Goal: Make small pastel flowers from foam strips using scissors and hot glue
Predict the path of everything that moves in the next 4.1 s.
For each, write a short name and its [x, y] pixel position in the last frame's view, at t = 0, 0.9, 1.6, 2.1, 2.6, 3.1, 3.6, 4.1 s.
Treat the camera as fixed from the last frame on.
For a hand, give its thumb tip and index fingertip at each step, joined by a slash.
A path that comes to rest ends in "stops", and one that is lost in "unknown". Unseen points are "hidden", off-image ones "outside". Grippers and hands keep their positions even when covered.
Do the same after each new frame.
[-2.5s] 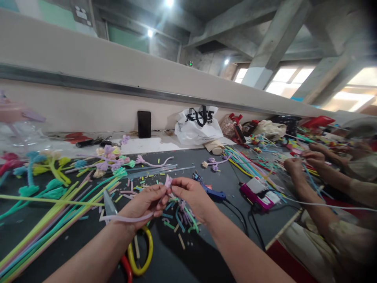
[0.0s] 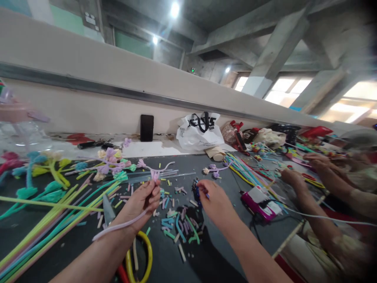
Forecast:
pale pink foam flower with stem: [155, 178] [165, 184] [169, 186] stops
blue hot glue gun: [197, 193] hidden [192, 209] [191, 212] [192, 212] [194, 211] [195, 212] [197, 210]
left hand: [156, 183]/[159, 185] [165, 188]/[167, 192] [167, 189]/[169, 196] [168, 191]/[167, 199] stops

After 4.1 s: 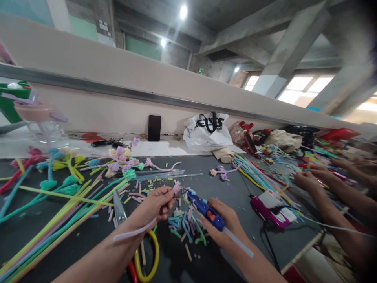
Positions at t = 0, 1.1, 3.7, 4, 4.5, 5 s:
pale pink foam flower with stem: [176, 188] [160, 164] [166, 167] [171, 179] [173, 189] [173, 192]
blue hot glue gun: [204, 210] [206, 198] [228, 203] stops
left hand: [176, 191]/[176, 198] [159, 170]/[161, 172] [163, 171]/[164, 178] [170, 182]/[169, 189] [173, 190]/[167, 198] [175, 193]/[168, 203]
right hand: [204, 217]/[207, 216] [211, 199]/[204, 192] unknown

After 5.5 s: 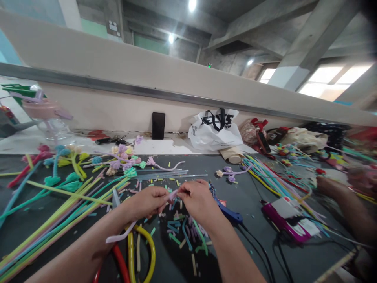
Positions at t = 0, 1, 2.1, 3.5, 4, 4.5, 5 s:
left hand: [172, 197]/[165, 208] [172, 194]/[165, 204] [173, 198]/[167, 209] [177, 195]/[173, 206] [171, 191]/[172, 203] stops
right hand: [180, 192]/[179, 197] [176, 194]/[174, 196] [175, 198]/[173, 195] [181, 185]/[177, 182] [180, 185]/[175, 182] [178, 190]/[173, 191] [178, 190]/[175, 195]

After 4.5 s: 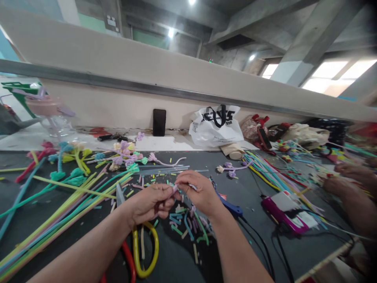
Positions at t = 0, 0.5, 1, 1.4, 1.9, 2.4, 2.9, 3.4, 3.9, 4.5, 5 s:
pale pink foam flower with stem: [174, 189] [175, 192] [176, 193] [177, 190] [176, 188] [177, 191] [162, 175] [154, 170] [154, 168] [162, 173] [163, 173]
left hand: [175, 188]/[178, 199] [173, 190]/[177, 197] [177, 193]/[178, 203] [176, 195]/[175, 203] [175, 192]/[175, 201] [177, 195]/[176, 205] [163, 182]/[162, 185] [158, 174]/[156, 178] [152, 175]/[154, 182] [158, 178]/[160, 185] [158, 178]/[160, 185]
right hand: [180, 184]/[176, 185] [180, 184]/[177, 189] [181, 186]/[178, 191] [181, 183]/[178, 184] [180, 184]/[176, 183] [179, 187]/[174, 187] [194, 169]/[191, 163] [179, 182]/[174, 183] [187, 177]/[183, 177] [210, 216]/[205, 221] [207, 199]/[206, 202]

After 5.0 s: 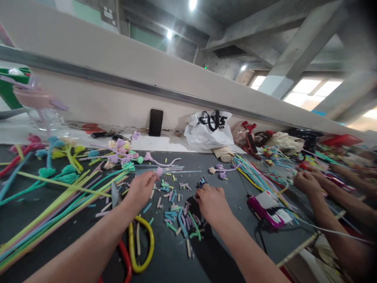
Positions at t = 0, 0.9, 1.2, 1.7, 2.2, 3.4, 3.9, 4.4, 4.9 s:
pale pink foam flower with stem: [159, 172] [157, 169] [157, 168] [163, 178] [170, 186] [174, 182] [172, 184] [172, 179] [165, 175]
right hand: [200, 198]/[199, 201] [182, 179]/[178, 178] [172, 184]/[168, 181] [173, 182]/[172, 182] [169, 191]/[168, 188] [171, 184]/[171, 184] [170, 187]/[169, 188] [176, 179]/[172, 177] [174, 180]/[174, 177]

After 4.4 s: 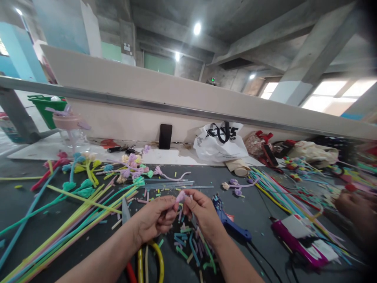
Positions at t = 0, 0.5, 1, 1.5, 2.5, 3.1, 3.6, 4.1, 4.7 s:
pale pink foam flower with stem: [181, 197] [173, 192] [169, 187] [167, 188] [171, 189] stops
blue hot glue gun: [224, 216] [224, 216] [224, 216] [224, 210] [186, 222] stops
left hand: [176, 202]/[174, 210] [170, 197]/[167, 202] [167, 193]/[164, 199] [166, 193]/[163, 198] [170, 193]/[168, 201] [170, 193]/[168, 202] stops
right hand: [185, 198]/[181, 195] [183, 198]/[183, 195] [216, 197]/[210, 189] [234, 223]/[229, 205] [187, 229]/[187, 226] [188, 226]/[190, 227] [188, 228]/[190, 226] [189, 228]/[190, 228] [189, 231]/[191, 232]

